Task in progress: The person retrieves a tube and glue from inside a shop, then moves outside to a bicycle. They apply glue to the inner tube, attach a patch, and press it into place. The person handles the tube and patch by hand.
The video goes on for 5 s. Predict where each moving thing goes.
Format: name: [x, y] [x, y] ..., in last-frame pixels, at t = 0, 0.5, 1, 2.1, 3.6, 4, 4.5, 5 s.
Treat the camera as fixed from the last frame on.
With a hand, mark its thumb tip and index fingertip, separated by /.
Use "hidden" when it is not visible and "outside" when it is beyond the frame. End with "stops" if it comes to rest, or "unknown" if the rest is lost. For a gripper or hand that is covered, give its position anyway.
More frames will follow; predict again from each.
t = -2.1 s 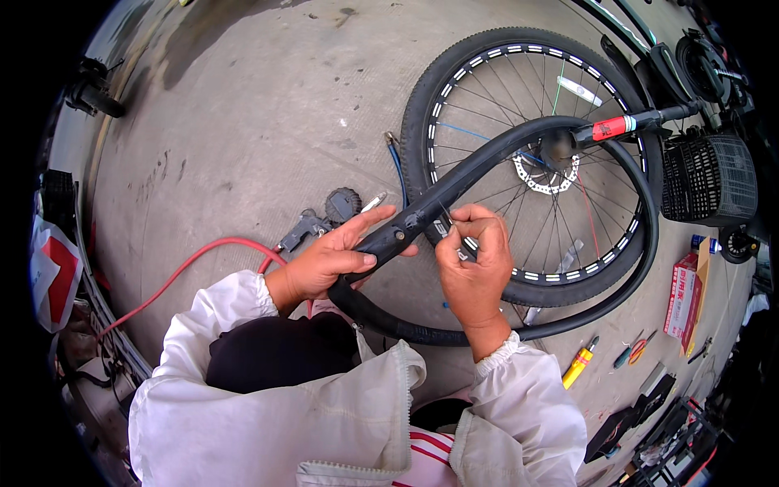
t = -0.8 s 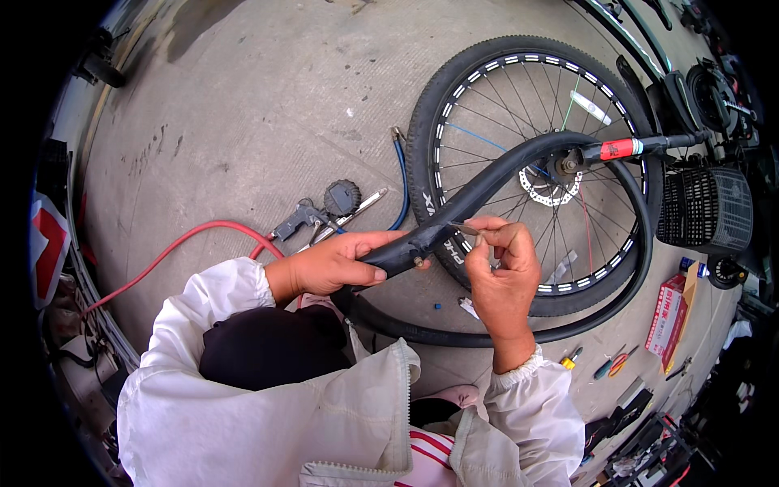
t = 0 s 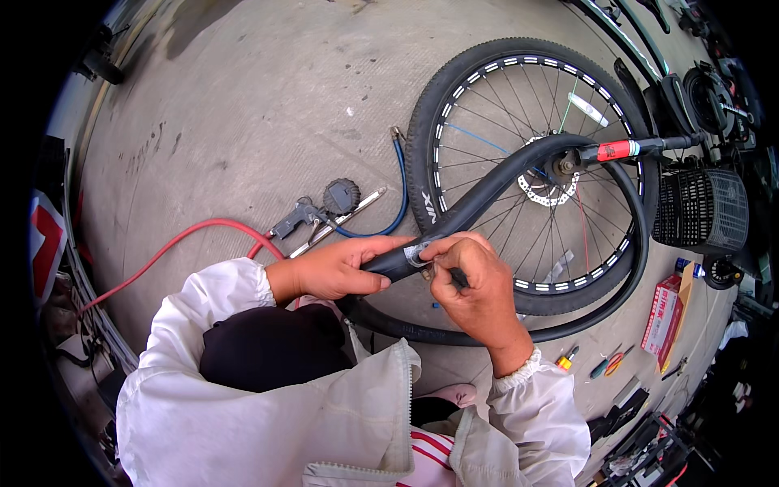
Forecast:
small round tire patch on clear film: [416, 254] [464, 237] [462, 234] [459, 226] [430, 248] [422, 233] [426, 250] [426, 251]
left hand: [386, 285]/[419, 244] [384, 287]/[424, 244] [383, 278]/[423, 246] [369, 262]/[415, 252] [395, 260]/[421, 251] [429, 244]/[418, 247] [430, 257]/[424, 257] [428, 258]/[428, 257]
right hand: [444, 264]/[454, 258] [472, 253]/[483, 247] [465, 252]/[478, 251] [465, 248]/[480, 246] [437, 289]/[427, 251] [401, 294]/[415, 271] [369, 306]/[373, 303] [374, 312]/[378, 309]

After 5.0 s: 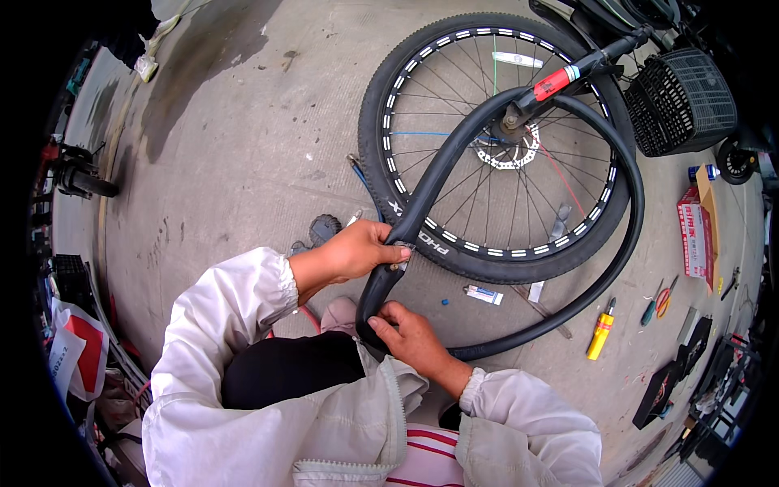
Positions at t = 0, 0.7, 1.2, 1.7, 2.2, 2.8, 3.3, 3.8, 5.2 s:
black bicycle inner tube: [421, 203] [416, 201] [413, 198] [406, 191] [475, 171] [503, 180] [524, 200] [514, 196] [512, 197]
small round tire patch on clear film: [403, 252] [404, 249] [402, 249] [392, 235] [495, 200] [544, 236] [529, 261] [509, 260] [569, 240]
left hand: [406, 258]/[406, 257] [406, 247]/[408, 252] [396, 238]/[398, 253] [353, 270]/[360, 240] [374, 195]/[383, 271] [429, 271]/[421, 284] [457, 252]/[486, 250] [446, 257]/[476, 253] [419, 254]/[442, 285]
right hand: [372, 322]/[379, 319] [407, 281]/[409, 261] [411, 275]/[407, 260] [410, 248]/[414, 240] [512, 215]/[512, 203] [569, 244]/[567, 235] [552, 257]/[546, 254] [549, 249]/[526, 247] [593, 253]/[583, 238]

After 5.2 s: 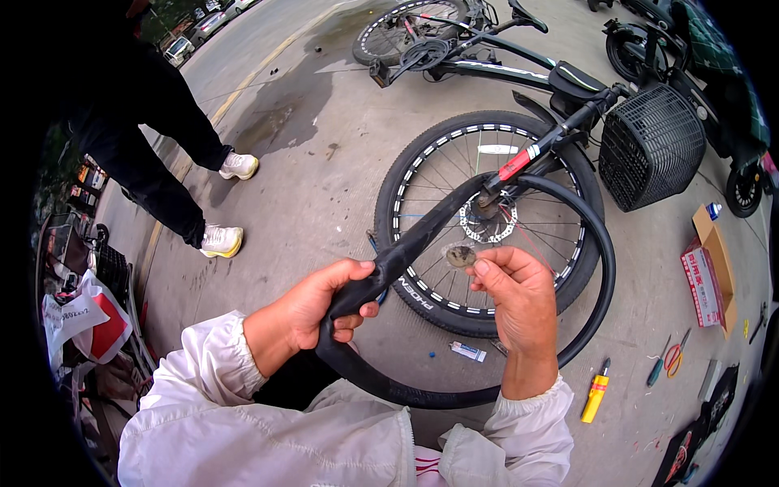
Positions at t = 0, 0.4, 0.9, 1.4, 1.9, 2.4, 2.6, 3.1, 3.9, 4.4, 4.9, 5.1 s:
black bicycle inner tube: [424, 233] [424, 236] [432, 216] stops
small round tire patch on clear film: [460, 256] [468, 256] [456, 245] [452, 243] [452, 243] [451, 243] [450, 243] [448, 244] stops
left hand: [363, 258]/[382, 286] [367, 258]/[375, 282] [337, 239]/[343, 267] stops
right hand: [481, 264]/[476, 256] [488, 263]/[482, 255] [476, 255]/[471, 247] [470, 253]/[465, 245] [473, 252]/[466, 248] [472, 251]/[464, 248] [471, 251]/[463, 248] [469, 252]/[462, 248] [467, 253]/[458, 248] stops

